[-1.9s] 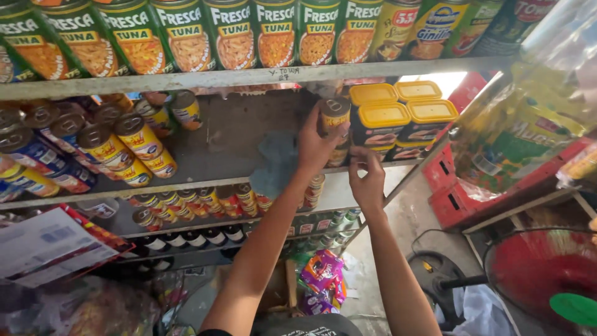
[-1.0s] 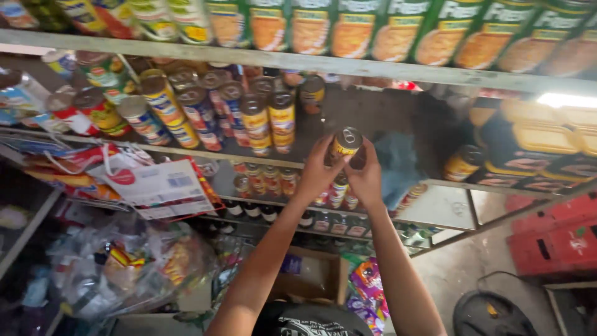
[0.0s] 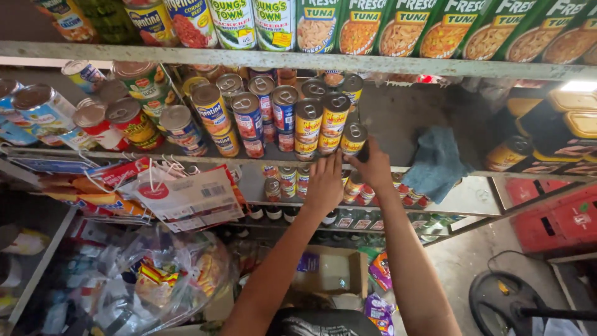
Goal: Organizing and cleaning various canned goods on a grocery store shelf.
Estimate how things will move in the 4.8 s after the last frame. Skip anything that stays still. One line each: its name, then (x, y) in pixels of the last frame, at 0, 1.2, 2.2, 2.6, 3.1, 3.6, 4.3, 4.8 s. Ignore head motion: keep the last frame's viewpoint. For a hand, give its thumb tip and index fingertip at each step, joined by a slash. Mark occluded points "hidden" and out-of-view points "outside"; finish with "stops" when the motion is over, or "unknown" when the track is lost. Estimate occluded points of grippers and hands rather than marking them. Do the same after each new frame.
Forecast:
small yellow can: (507, 154) (507, 154) (506, 144) (519, 151) (489, 156) (387, 119) (354, 115) (356, 116)
left hand: (340, 179)/(337, 149) (447, 201)/(450, 157) (504, 162)/(492, 137) (516, 168)/(499, 137) (473, 173)/(482, 140) (367, 172)/(359, 139) (358, 178)/(346, 140) (364, 179)/(347, 140)
right hand: (345, 157)/(362, 136) (463, 175)/(464, 161) (511, 190)/(527, 158) (525, 175)/(537, 154) (468, 166)/(479, 146) (377, 130)/(391, 113) (347, 124)/(359, 116) (347, 135)/(362, 112)

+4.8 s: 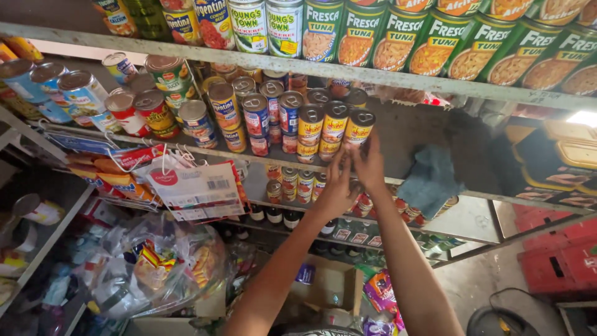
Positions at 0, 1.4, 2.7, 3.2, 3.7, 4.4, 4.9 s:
black tin with yellow lid: (564, 166) (564, 166) (595, 171) (446, 166) (381, 146) (376, 137) (397, 138)
left hand: (362, 188)/(348, 149) (504, 212)/(515, 180) (572, 180)/(560, 154) (430, 174)/(418, 148) (372, 175)/(358, 146) (377, 174)/(357, 150) (379, 178)/(362, 148)
right hand: (349, 145)/(365, 125) (516, 211)/(538, 191) (576, 207)/outside (442, 174)/(460, 151) (378, 154)/(395, 134) (375, 153)/(382, 138) (395, 164)/(420, 136)

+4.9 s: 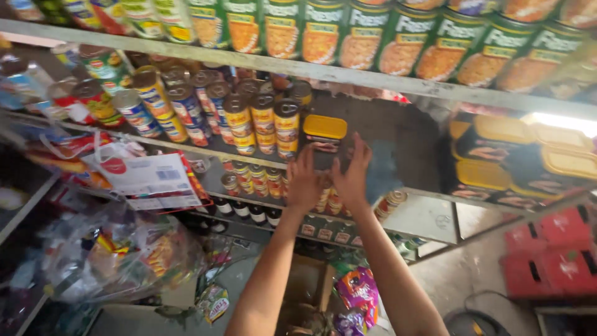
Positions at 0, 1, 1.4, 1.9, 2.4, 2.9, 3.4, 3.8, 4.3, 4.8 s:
black tin with yellow lid: (478, 181) (481, 183) (468, 176) (381, 126) (345, 112) (342, 112) (342, 111) (338, 113) (342, 108) (342, 108)
left hand: (325, 176)/(308, 146) (469, 188)/(462, 161) (458, 184)/(444, 148) (357, 156)/(348, 126) (339, 171)/(336, 140) (342, 171)/(339, 140) (340, 170)/(336, 138) (339, 174)/(335, 139) (362, 177)/(357, 144) (464, 173)/(466, 133)
right hand: (337, 163)/(360, 135) (467, 217)/(498, 198) (453, 200)/(495, 181) (377, 140)/(394, 127) (342, 124)/(360, 109) (339, 123)/(357, 107) (338, 124)/(357, 107) (335, 127)/(356, 106) (363, 144)/(385, 120) (474, 174)/(495, 150)

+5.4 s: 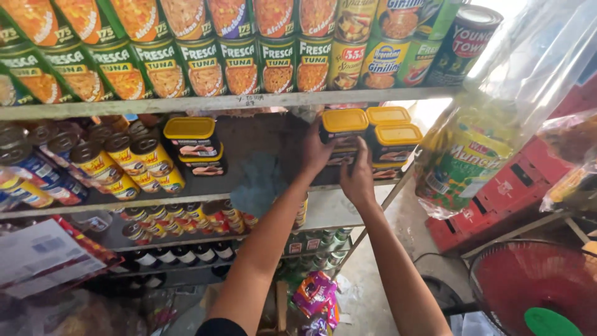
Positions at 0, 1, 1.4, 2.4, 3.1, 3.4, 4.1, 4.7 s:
black tin with yellow lid: (343, 127) (213, 176) stops
black tin with yellow lid: (341, 156) (341, 156) (341, 156) (346, 144) (349, 150) (352, 150) (342, 166) (339, 165)
black tin with yellow lid: hidden (341, 125) (341, 125) (341, 125) (345, 128) (346, 126) (341, 140) (335, 143)
left hand: (342, 138)/(322, 115) (216, 198)/(191, 183) (224, 202)/(197, 183) (347, 156)/(326, 138) (348, 170)/(322, 131) (355, 164)/(325, 122) (336, 182)/(326, 142) (337, 181)/(319, 146)
right hand: (344, 160)/(359, 135) (222, 185)/(232, 162) (224, 184)/(239, 163) (354, 183)/(352, 152) (355, 182)/(364, 158) (357, 180)/(366, 158) (340, 181)/(365, 148) (335, 180)/(352, 144)

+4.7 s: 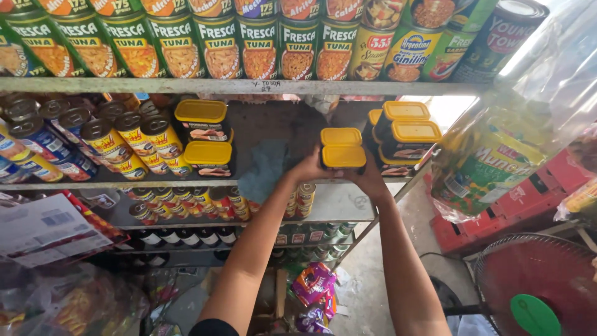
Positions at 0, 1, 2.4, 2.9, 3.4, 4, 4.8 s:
black tin with yellow lid: (343, 160) (277, 154) (202, 140) (199, 143) (205, 143) (205, 145) (210, 146)
left hand: (340, 175)/(324, 139) (265, 167)/(253, 142) (209, 185)/(192, 156) (211, 184)/(192, 155) (212, 172)/(192, 147) (224, 173)/(209, 146) (220, 174)/(213, 148)
right hand: (339, 174)/(358, 139) (280, 165)/(303, 146) (221, 153)/(235, 135) (212, 167)/(231, 127) (241, 147)/(239, 117) (237, 144)/(233, 118) (238, 143)/(228, 119)

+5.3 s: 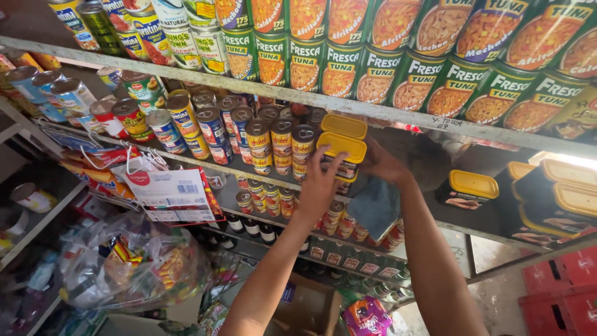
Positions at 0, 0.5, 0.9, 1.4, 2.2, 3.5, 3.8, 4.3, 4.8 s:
black tin with yellow lid: (340, 154) (339, 152) (338, 150) (320, 143) stops
black tin with yellow lid: (469, 190) (469, 190) (469, 190) (469, 190) (460, 179) (424, 172) (362, 172) (344, 183) (361, 181)
blue cleaning cloth: (375, 205) (375, 205) (375, 205) (375, 205) (375, 205) (375, 205) (375, 205) (392, 205) (420, 211)
left hand: (340, 184)/(345, 155) (327, 178)/(342, 151) (331, 176)/(341, 147) (366, 196)/(365, 169) (448, 189)/(430, 164) (415, 183)/(401, 158) (357, 186)/(340, 165) (342, 194)/(329, 172) (356, 189)/(344, 172)
right hand: (359, 172)/(355, 132) (353, 170)/(354, 134) (353, 167)/(352, 137) (388, 181)/(391, 154) (455, 215)/(479, 188) (433, 208)/(442, 179) (383, 185)/(382, 180) (412, 192)/(410, 191) (364, 191)/(382, 167)

